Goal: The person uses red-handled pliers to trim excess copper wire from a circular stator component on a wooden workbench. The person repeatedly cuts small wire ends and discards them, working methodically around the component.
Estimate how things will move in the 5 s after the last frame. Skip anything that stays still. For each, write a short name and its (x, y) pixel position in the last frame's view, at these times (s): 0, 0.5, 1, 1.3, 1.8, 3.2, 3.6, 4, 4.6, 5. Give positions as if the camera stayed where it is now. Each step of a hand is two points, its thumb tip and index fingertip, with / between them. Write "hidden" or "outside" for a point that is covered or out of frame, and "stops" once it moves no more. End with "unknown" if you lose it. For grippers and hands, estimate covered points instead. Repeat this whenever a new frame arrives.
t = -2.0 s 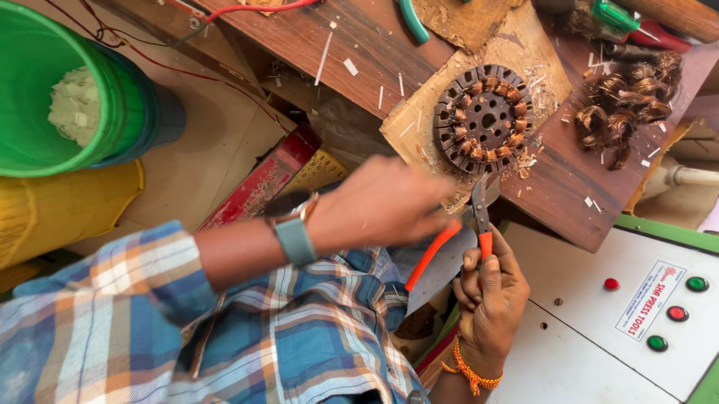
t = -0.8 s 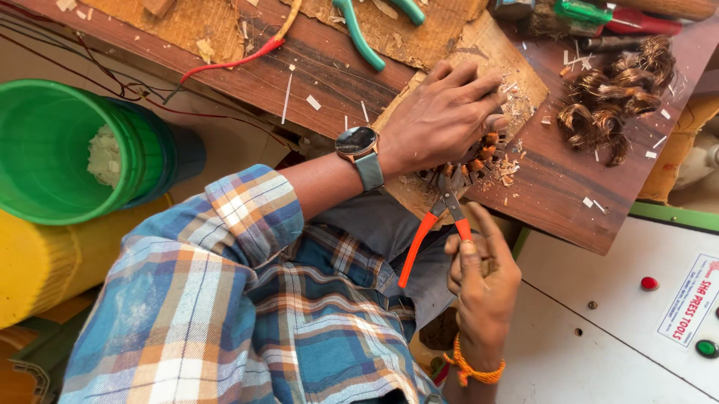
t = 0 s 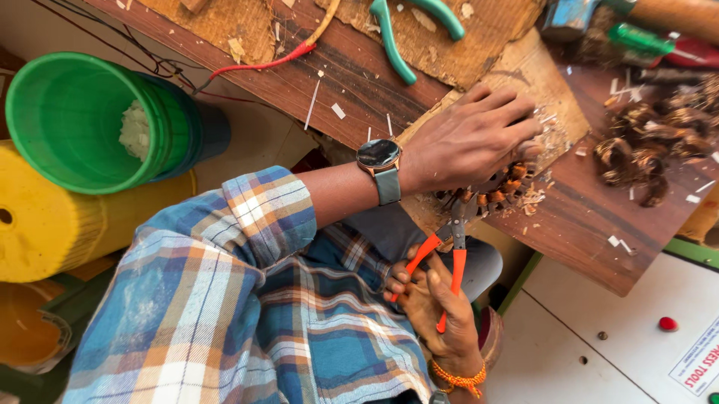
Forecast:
red-handled cutting pliers: (454, 238) (445, 235) (453, 233) (447, 228) (440, 224) (444, 231) (448, 230) (442, 228) (442, 223) (442, 221)
circular stator with copper windings: (484, 172) (481, 166) (484, 161) (483, 161) (475, 156) (482, 158) (482, 158) (481, 159) (481, 154) (479, 151)
left hand: (531, 153)/(528, 131) (520, 151)/(526, 128) (518, 139)/(529, 120) (523, 141)/(524, 119) (517, 148)/(517, 127) (533, 151)/(521, 130) (526, 143)/(521, 125) (507, 136)/(531, 116) (528, 140)/(529, 119) (509, 128)/(525, 114)
right hand: (438, 273)/(411, 252) (422, 272)/(406, 249) (444, 276)/(461, 249) (439, 260)/(457, 233) (436, 258)/(451, 227) (422, 266)/(398, 244) (439, 275)/(458, 244) (437, 260)/(458, 235) (435, 255)/(452, 226) (431, 265)/(399, 239)

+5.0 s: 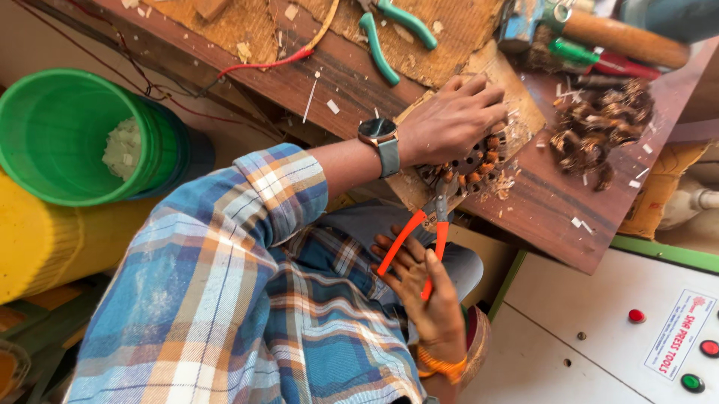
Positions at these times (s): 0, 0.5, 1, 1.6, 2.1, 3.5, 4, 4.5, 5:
red-handled cutting pliers: (435, 214) (438, 211) (445, 219) (479, 272) (517, 303) (503, 332) (500, 321) stops
left hand: (486, 127)/(498, 115) (498, 128)/(501, 118) (504, 132)/(500, 126) (508, 137)/(504, 126) (480, 163)/(484, 137) (430, 194)/(535, 149) (407, 197)/(505, 179) (417, 195)/(508, 152) (415, 203)/(507, 152)
right hand: (428, 255)/(395, 236) (423, 240)/(403, 229) (418, 252)/(407, 237) (457, 295)/(441, 277) (503, 320)/(484, 297) (476, 335)/(469, 318) (476, 328)/(469, 313) (470, 325)/(464, 312) (474, 331)/(465, 309)

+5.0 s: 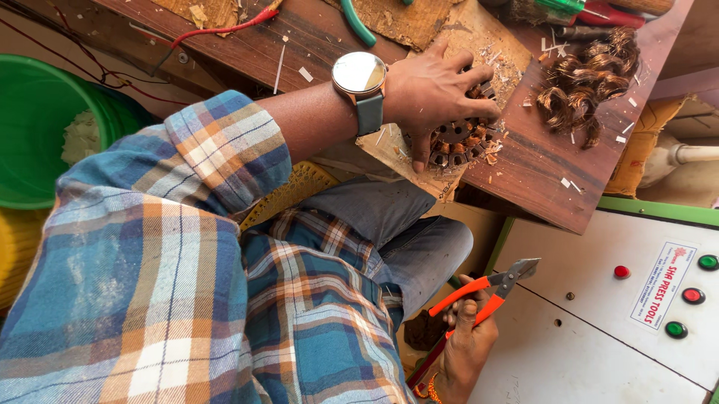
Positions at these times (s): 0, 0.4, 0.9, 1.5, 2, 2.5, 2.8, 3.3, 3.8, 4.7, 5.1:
red-handled cutting pliers: (494, 288) (494, 296) (483, 267) (453, 253) (432, 286) (483, 248) (480, 217) (474, 199) (447, 178) (439, 178) (445, 173)
circular stator with copper windings: (451, 120) (459, 117) (454, 106) (454, 106) (454, 106) (454, 106) (454, 106) (454, 106) (462, 111) stops
left hand: (405, 173)/(498, 113) (404, 164)/(512, 115) (428, 101)/(421, 82) (401, 195)/(405, 187) (407, 222)/(411, 217) (419, 187)/(437, 224) (443, 216)/(459, 251) (434, 192)/(409, 191) (511, 101)/(510, 68) (495, 96)/(508, 95) (489, 99)/(510, 96)
right hand: (474, 299)/(463, 279) (474, 307)/(467, 283) (493, 303)/(492, 270) (468, 272)/(446, 248) (450, 296)/(435, 262) (485, 273)/(478, 241) (482, 242)/(481, 216) (483, 234)/(490, 207) (460, 209)/(459, 185) (448, 199)/(458, 184) (474, 202)/(459, 180)

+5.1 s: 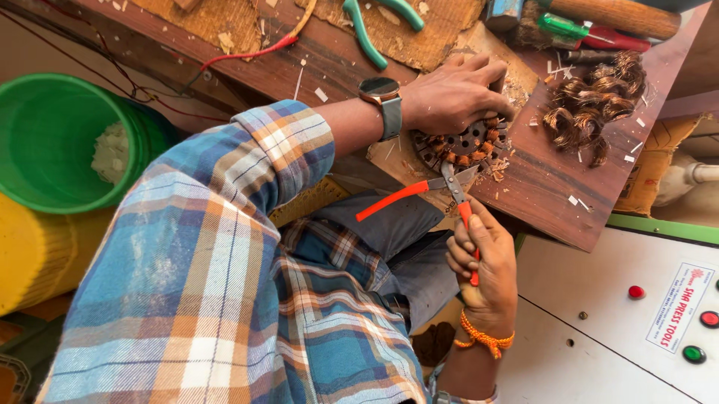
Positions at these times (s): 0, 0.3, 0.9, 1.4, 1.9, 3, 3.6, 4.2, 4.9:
red-handled cutting pliers: (448, 190) (457, 192) (465, 198) (459, 195) (445, 197) (552, 266) (543, 241) (474, 199) (466, 197)
circular stator with copper windings: (461, 131) (463, 131) (465, 122) (465, 122) (478, 140) (473, 124) (473, 124) (478, 135) (472, 138)
left hand: (491, 120)/(512, 118) (518, 112)/(521, 88) (408, 271)/(406, 265) (414, 251)/(413, 245) (545, 124)/(544, 93) (493, 249)/(475, 245) (496, 216)/(479, 258) (517, 108)/(511, 80) (502, 128)/(515, 108)
right hand: (476, 218)/(461, 197) (493, 228)/(468, 199) (486, 229)/(485, 204) (462, 217)/(422, 214) (428, 221)/(409, 225) (538, 291)/(533, 259) (550, 261)/(559, 236) (492, 222)/(483, 205) (485, 217)/(488, 198)

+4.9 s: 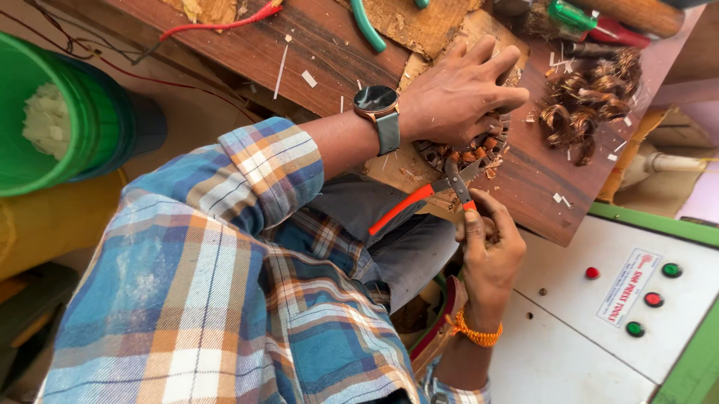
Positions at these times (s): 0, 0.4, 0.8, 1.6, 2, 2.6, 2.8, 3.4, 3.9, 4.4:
red-handled cutting pliers: (452, 191) (457, 187) (458, 188) (458, 185) (468, 184) (437, 190) (439, 196) (598, 308) (566, 314) (563, 288)
circular stator with copper windings: (461, 128) (466, 123) (476, 109) (476, 109) (476, 109) (469, 132) (472, 131) (462, 116) stops
left hand: (493, 121)/(509, 102) (519, 122)/(497, 98) (398, 226)/(373, 222) (383, 269)/(387, 264) (436, 241)/(433, 236) (520, 116)/(525, 81) (494, 107)/(520, 83) (433, 217)/(429, 206) (515, 314)/(510, 322) (535, 294)/(524, 305)
right hand: (469, 213)/(473, 193) (492, 211)/(475, 188) (490, 221)/(482, 188) (475, 213)/(456, 197) (463, 220)/(442, 208) (410, 224)/(402, 222) (409, 224)/(406, 224) (605, 335)/(573, 279) (570, 326)/(558, 291) (569, 302)/(570, 275)

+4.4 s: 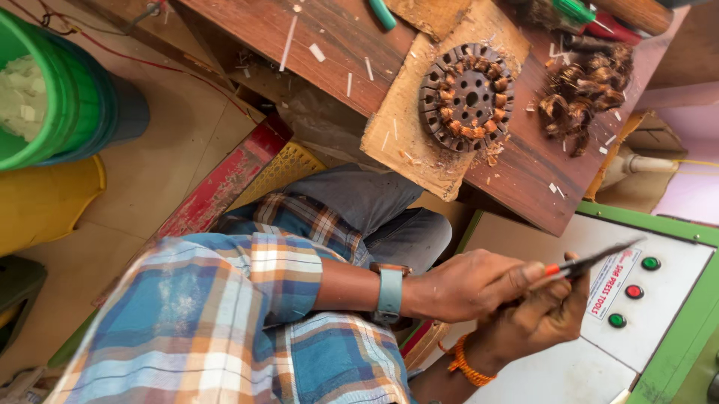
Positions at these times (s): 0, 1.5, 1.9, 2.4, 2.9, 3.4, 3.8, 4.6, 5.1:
red-handled cutting pliers: (564, 269) hidden outside outside outside (498, 215) (442, 190) (459, 172) (447, 176)
circular stator with copper windings: (467, 98) (467, 98) (467, 98) (467, 98) (467, 98) (467, 98) (467, 98) (465, 110) (460, 113)
right hand: (569, 284)/(567, 260) (452, 383)/(435, 376) (433, 379)/(407, 351) outside/(457, 366) (507, 199)/(467, 178) (487, 239)/(483, 212) (456, 209)/(444, 189) (467, 182)/(488, 161) (459, 192)/(456, 168)

